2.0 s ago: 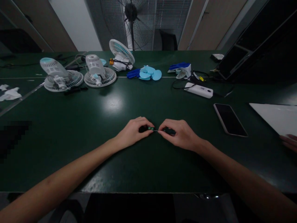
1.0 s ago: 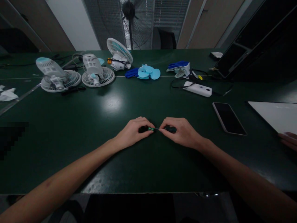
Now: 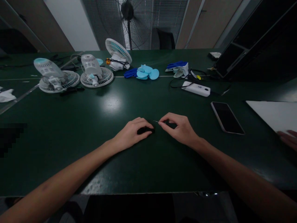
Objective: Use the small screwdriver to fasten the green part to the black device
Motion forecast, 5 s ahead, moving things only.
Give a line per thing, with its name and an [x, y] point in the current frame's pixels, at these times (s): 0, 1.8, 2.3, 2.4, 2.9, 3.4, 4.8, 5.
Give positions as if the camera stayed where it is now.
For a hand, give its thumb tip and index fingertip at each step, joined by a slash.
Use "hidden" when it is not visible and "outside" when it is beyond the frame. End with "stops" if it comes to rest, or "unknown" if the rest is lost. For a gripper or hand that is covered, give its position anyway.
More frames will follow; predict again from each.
small black device: [145, 130] [86, 112] stops
small green part: hidden [79, 119] [79, 119] [79, 119] [79, 119] hidden [85, 110] [84, 110]

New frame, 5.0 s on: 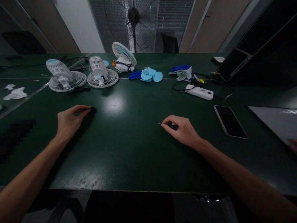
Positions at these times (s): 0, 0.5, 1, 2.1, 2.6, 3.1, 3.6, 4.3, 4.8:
small screwdriver: [169, 125] [169, 125] [169, 125] [164, 133] [169, 127] stops
small black device: [92, 110] [92, 110] [102, 114] [146, 135] [146, 142] [85, 112] [79, 113] stops
small green part: [91, 108] [92, 108] [102, 112] [150, 134] hidden hidden hidden hidden hidden
left hand: [90, 112]/[90, 107] [91, 112]/[90, 107] [103, 116]/[101, 113] [151, 138]/[151, 135] [147, 144]/[152, 141] [88, 116]/[88, 112] [74, 115]/[72, 114] [69, 116]/[67, 115] [75, 110]/[76, 107]
right hand: [164, 127]/[162, 125] [164, 127]/[162, 125] [164, 127]/[162, 125] [158, 135]/[158, 136] [164, 129]/[163, 128] stops

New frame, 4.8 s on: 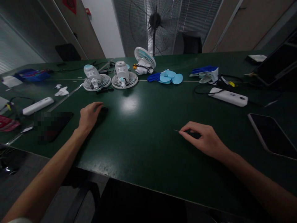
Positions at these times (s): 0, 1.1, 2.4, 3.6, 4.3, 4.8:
small screwdriver: [188, 133] [188, 133] [185, 138] [186, 134] [178, 132] [188, 127]
small black device: [104, 110] [105, 109] [160, 136] [161, 137] [161, 136] [153, 145]
left hand: [102, 107]/[103, 104] [105, 109]/[106, 106] [166, 141]/[165, 137] [167, 141]/[167, 137] [167, 141]/[166, 137] [155, 150]/[159, 146]
right hand: [183, 135]/[180, 133] [182, 134]/[180, 133] [180, 140]/[178, 139] [180, 136]/[178, 135] [174, 133]/[171, 133] [182, 128]/[180, 127]

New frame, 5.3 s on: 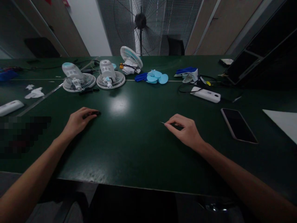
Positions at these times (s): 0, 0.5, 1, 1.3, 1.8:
small green part: hidden [89, 115] [86, 109] [93, 111] [94, 111]
left hand: [98, 116]/[99, 112] [88, 118]/[88, 116] [86, 112]/[84, 110] [92, 114]/[92, 110] [93, 114]/[93, 111]

